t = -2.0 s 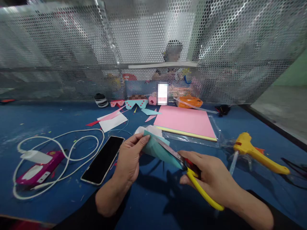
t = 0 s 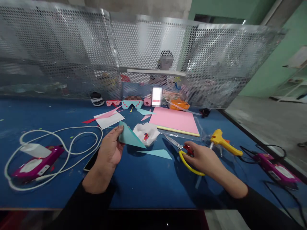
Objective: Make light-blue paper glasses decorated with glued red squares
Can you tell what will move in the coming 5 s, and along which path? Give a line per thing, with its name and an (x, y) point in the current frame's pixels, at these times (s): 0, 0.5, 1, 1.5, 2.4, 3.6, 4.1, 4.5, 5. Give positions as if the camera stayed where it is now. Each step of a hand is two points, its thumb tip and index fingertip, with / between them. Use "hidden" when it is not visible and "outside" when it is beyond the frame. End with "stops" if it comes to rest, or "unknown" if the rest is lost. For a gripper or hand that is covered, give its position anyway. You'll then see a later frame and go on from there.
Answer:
folded light-blue paper: (130, 137) (131, 141) (128, 148) (133, 149) (139, 142) (144, 157) (142, 160) (144, 161) (152, 162)
red and yellow handled scissors: (183, 151) (180, 156) (180, 156) (180, 156) (180, 156) (176, 149) (180, 149) (180, 137) (182, 138)
light-blue paper offcut: (159, 153) (157, 152) (165, 119) (143, 113) (141, 114) stops
left hand: (126, 126)/(124, 125) (126, 129)/(125, 128) (122, 129)/(123, 129) (131, 131)/(132, 135) (132, 130)/(132, 131) (140, 150)/(135, 153) (138, 155)/(134, 156) (140, 154)/(136, 158) (148, 158)/(146, 162)
right hand: (185, 153)/(184, 146) (164, 154)/(162, 148) (162, 125)/(168, 126) (147, 115)/(148, 112) (149, 109)/(148, 108) (186, 157)/(181, 152) (185, 157)/(183, 144) (185, 142)/(184, 137) (165, 172)/(164, 164)

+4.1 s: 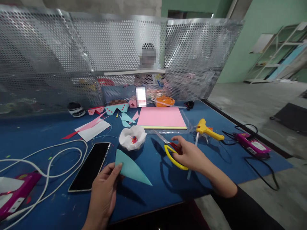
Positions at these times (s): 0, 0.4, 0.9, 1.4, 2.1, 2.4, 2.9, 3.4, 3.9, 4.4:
folded light-blue paper: (130, 168) (132, 169) (139, 168) (141, 170) (150, 176) (152, 181) (153, 177) (153, 173) (152, 169) (152, 168)
red and yellow handled scissors: (170, 147) (169, 134) stops
left hand: (125, 164)/(122, 165) (127, 163)/(124, 167) (135, 165)/(134, 170) (141, 171)/(142, 175) (146, 179)/(138, 159) (145, 168)/(143, 173) (150, 162)/(149, 166) (150, 198)/(152, 186) (148, 180)/(150, 183) (148, 177)/(148, 185)
right hand: (175, 154)/(171, 141) (174, 139)/(172, 134) (153, 176)/(151, 167) (149, 173)/(140, 160) (155, 164)/(157, 169) (158, 160)/(158, 161) (162, 181)/(149, 176) (166, 184)/(155, 180) (161, 171)/(162, 176) (161, 172)/(163, 175)

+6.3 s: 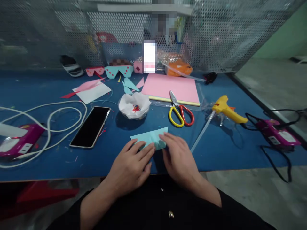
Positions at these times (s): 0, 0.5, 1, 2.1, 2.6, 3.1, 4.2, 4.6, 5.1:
folded light-blue paper: (151, 139) (153, 140) (156, 124) (134, 92) (136, 94) (142, 99) (143, 101) stops
red and yellow handled scissors: (178, 109) (178, 109) (178, 109) (173, 111) (175, 117) (171, 118) stops
left hand: (151, 160)/(157, 148) (142, 150)/(145, 141) (160, 126)/(155, 127) (138, 98)/(138, 100) (139, 99)/(139, 99) (144, 105)/(144, 104) (145, 106)/(145, 106) stops
right hand: (166, 149)/(159, 139) (157, 152)/(156, 151) (174, 134)/(162, 125) (167, 117)/(166, 108) (173, 123)/(163, 118) (169, 124)/(159, 121) (171, 126)/(160, 122) (175, 129)/(162, 121) (172, 126)/(159, 123)

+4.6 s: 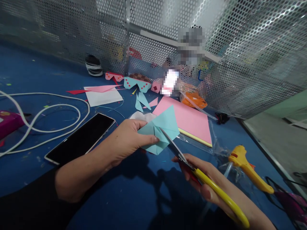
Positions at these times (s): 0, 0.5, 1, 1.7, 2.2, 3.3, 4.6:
folded light-blue paper: (161, 131) (161, 132) (162, 132) (162, 130) (162, 130) (162, 131) (156, 119)
red and yellow handled scissors: (193, 169) (193, 170) (194, 171) (194, 171) (194, 171) (191, 172) (207, 180)
left hand: (163, 139)/(161, 137) (163, 141)/(162, 135) (164, 140)/(161, 130) (165, 135)/(162, 130) (163, 131)/(161, 132) (161, 133)/(162, 134) (157, 121)/(155, 126)
right hand: (203, 194)/(175, 161) (202, 190)/(171, 163) (199, 192)/(173, 163) (194, 188)/(172, 163) (192, 186)/(171, 164) (192, 192)/(168, 169) (207, 207)/(185, 161)

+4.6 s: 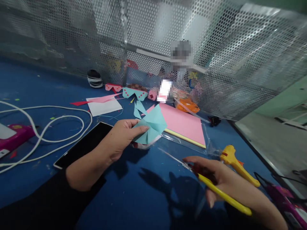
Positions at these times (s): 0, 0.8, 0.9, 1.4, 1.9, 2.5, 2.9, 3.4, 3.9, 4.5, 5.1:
folded light-blue paper: (153, 125) (162, 136) (163, 137) (169, 149) (168, 148) (167, 150) (166, 149) (167, 165) (152, 185) (152, 180) (152, 179)
red and yellow handled scissors: (198, 175) (185, 135) (189, 132) (193, 144) (190, 146) (188, 145) (183, 135) (184, 136) (188, 138) stops
left hand: (154, 127)/(152, 132) (161, 140)/(158, 142) (161, 140)/(159, 141) (174, 156)/(169, 151) (172, 150)/(167, 149) (171, 147)/(166, 149) (168, 147)/(164, 149) (169, 162)/(160, 170) (144, 180)/(147, 166) (143, 191)/(150, 187) (148, 181)/(148, 186)
right hand: (198, 197)/(181, 162) (183, 133)/(187, 131) (184, 132)/(186, 129) (180, 148)/(181, 136) (178, 150)/(179, 143) (179, 148)/(177, 144) (186, 139)/(188, 132) (192, 141)/(191, 137) (180, 199)/(174, 187) (162, 190)/(156, 186) (163, 182)/(158, 180)

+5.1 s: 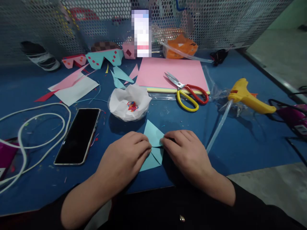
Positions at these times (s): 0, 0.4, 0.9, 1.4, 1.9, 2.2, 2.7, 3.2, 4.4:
left hand: (149, 148)/(151, 151) (149, 146)/(151, 147) (152, 144)/(151, 147) (150, 142)/(151, 147) (149, 142)/(150, 147) (148, 142)/(150, 147) (146, 152)/(157, 142) (146, 156)/(156, 142) (144, 154)/(153, 144)
right hand: (165, 143)/(161, 143) (165, 141)/(163, 142) (165, 139)/(164, 143) (172, 134)/(169, 136) (162, 139)/(164, 143) (162, 138)/(165, 143) (162, 138)/(165, 141) (176, 139)/(171, 134) (163, 164)/(160, 142)

